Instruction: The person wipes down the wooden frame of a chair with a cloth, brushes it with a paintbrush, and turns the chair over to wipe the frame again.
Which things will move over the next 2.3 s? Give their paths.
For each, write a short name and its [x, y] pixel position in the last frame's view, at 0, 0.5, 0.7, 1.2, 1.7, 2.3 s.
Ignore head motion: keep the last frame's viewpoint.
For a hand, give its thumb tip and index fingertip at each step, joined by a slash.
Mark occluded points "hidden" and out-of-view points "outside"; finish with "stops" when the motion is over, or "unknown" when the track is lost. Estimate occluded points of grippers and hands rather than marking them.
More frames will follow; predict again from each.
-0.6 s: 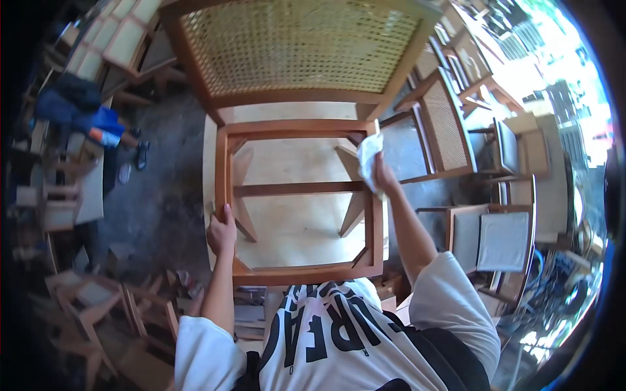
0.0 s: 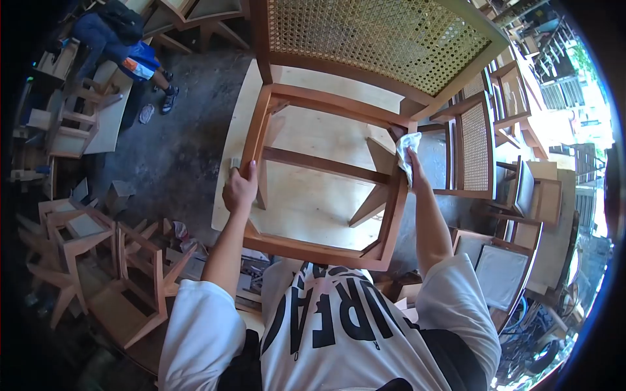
white wiping cloth: [407, 154] [382, 257] [381, 258] [391, 210] [402, 140] [371, 254]
right hand: [410, 150]/[398, 152] [384, 249]/[387, 247] [384, 253]/[392, 252] [393, 204]/[401, 211] [403, 133]/[413, 142] [367, 254]/[387, 245]

